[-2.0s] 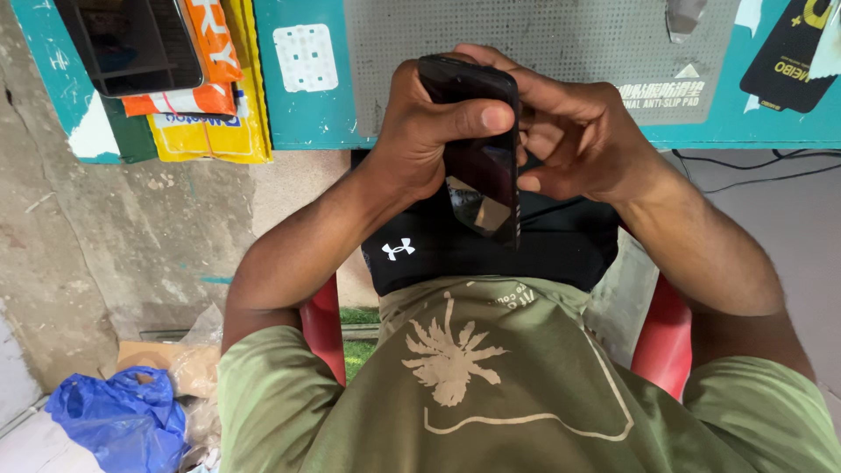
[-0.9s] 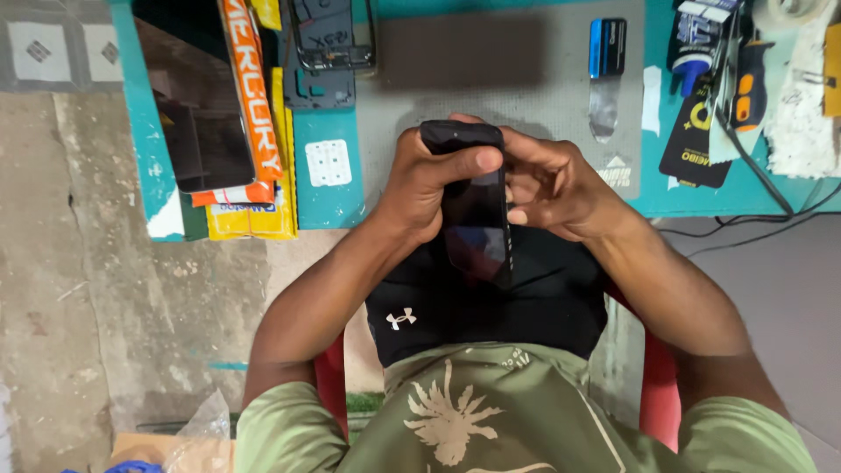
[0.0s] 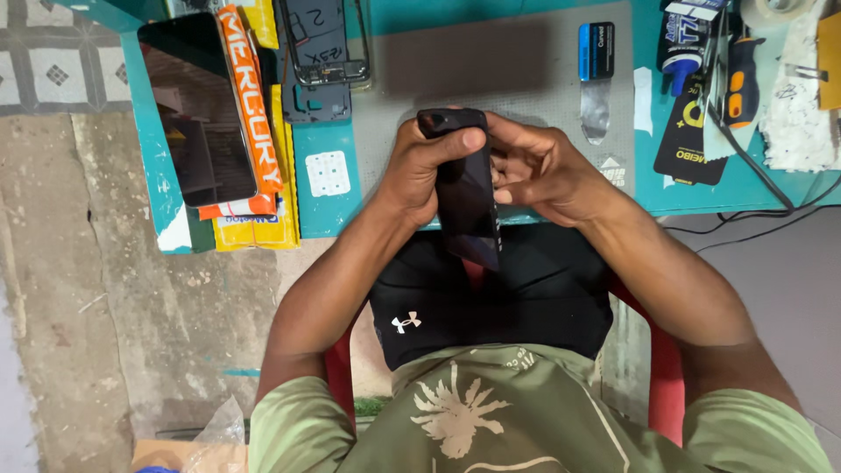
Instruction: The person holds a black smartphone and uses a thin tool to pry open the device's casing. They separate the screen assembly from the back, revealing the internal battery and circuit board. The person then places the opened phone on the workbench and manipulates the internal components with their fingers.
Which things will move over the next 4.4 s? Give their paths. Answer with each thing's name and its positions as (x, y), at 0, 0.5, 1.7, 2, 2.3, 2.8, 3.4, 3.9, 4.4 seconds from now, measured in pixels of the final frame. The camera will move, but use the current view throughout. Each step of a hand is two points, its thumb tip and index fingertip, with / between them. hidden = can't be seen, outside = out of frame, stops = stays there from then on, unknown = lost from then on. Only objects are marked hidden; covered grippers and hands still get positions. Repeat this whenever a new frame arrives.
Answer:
left hand: (477, 136)/(480, 131) (478, 137)/(479, 130) (474, 150)/(479, 139) (476, 152)/(480, 140) (476, 153)/(481, 141) (475, 155)/(481, 144) (466, 153)/(474, 146) stops
right hand: (501, 199)/(475, 118) (500, 200)/(472, 120) (497, 209)/(463, 131) (500, 212)/(462, 133) (500, 213)/(461, 131) (501, 213)/(463, 132) (496, 214)/(459, 130) (492, 212)/(463, 134) (492, 213)/(467, 135)

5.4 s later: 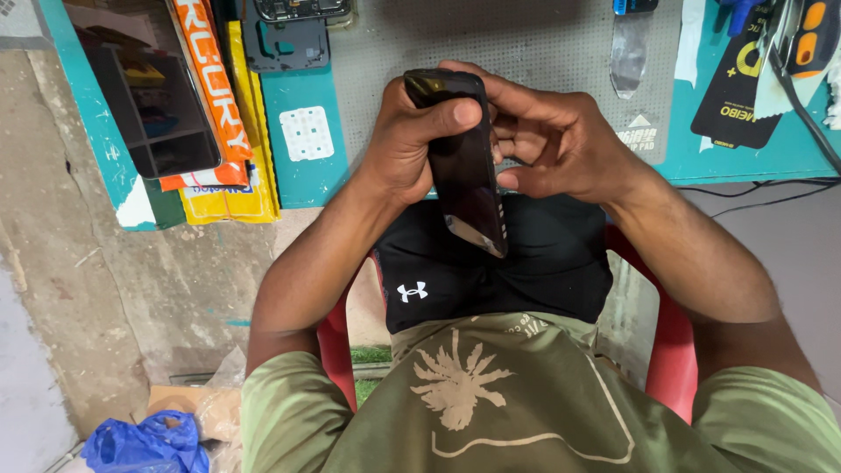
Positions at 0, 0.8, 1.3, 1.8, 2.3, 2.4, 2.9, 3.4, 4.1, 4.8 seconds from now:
left hand: (470, 109)/(480, 107) (472, 111)/(484, 99) (469, 114)/(486, 100) (469, 114)/(486, 94) (470, 116)/(487, 96) (470, 118)/(486, 98) (472, 124)/(484, 105) stops
right hand: (500, 180)/(470, 84) (500, 180)/(473, 85) (499, 182)/(467, 84) (501, 182)/(469, 89) (496, 184)/(463, 84) (498, 185)/(465, 85) (498, 187)/(466, 88) (497, 190)/(462, 91) (501, 192)/(478, 99) (499, 195)/(479, 103)

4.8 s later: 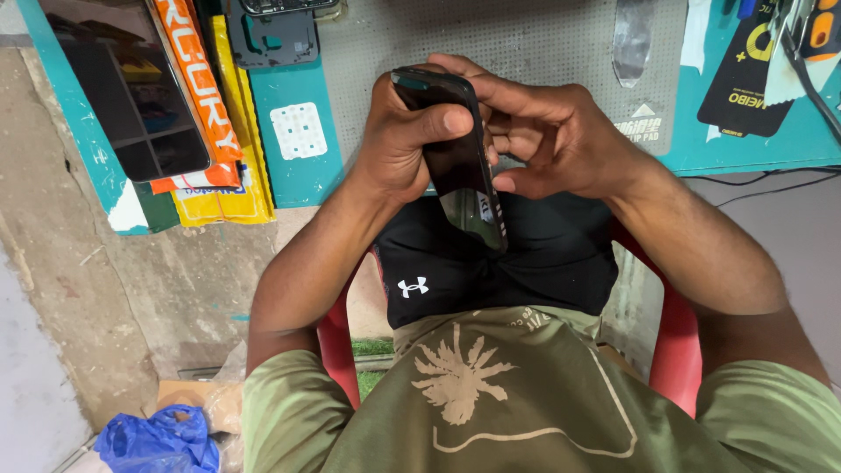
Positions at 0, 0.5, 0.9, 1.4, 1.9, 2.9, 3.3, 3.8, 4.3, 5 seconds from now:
left hand: (463, 117)/(477, 96) (464, 116)/(476, 96) (467, 118)/(480, 88) (464, 118)/(479, 93) (466, 120)/(475, 108) (465, 125)/(476, 110) (464, 128)/(480, 115) (466, 127)/(479, 116) (467, 126)/(476, 114) (468, 124)/(479, 104)
right hand: (499, 188)/(476, 92) (499, 183)/(469, 85) (499, 182)/(462, 84) (497, 188)/(471, 89) (495, 187)/(456, 88) (498, 185)/(461, 92) stops

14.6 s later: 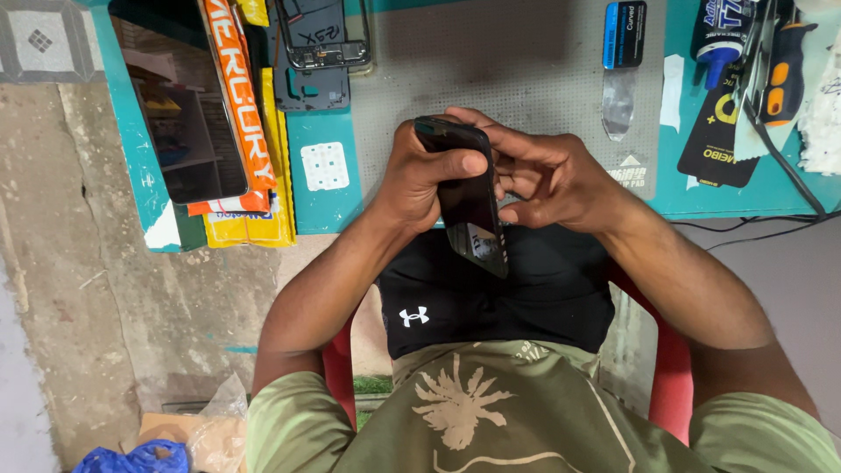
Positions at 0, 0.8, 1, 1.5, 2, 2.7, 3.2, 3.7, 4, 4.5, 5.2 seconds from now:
right hand: (504, 215)/(471, 129) (504, 214)/(468, 130) (503, 214)/(471, 130) (501, 216)/(475, 137) (501, 217)/(477, 134) (500, 217)/(476, 134) (503, 216)/(478, 137) (500, 216)/(475, 131) (503, 219)/(477, 139) (502, 218)/(479, 139) (506, 233)/(475, 108)

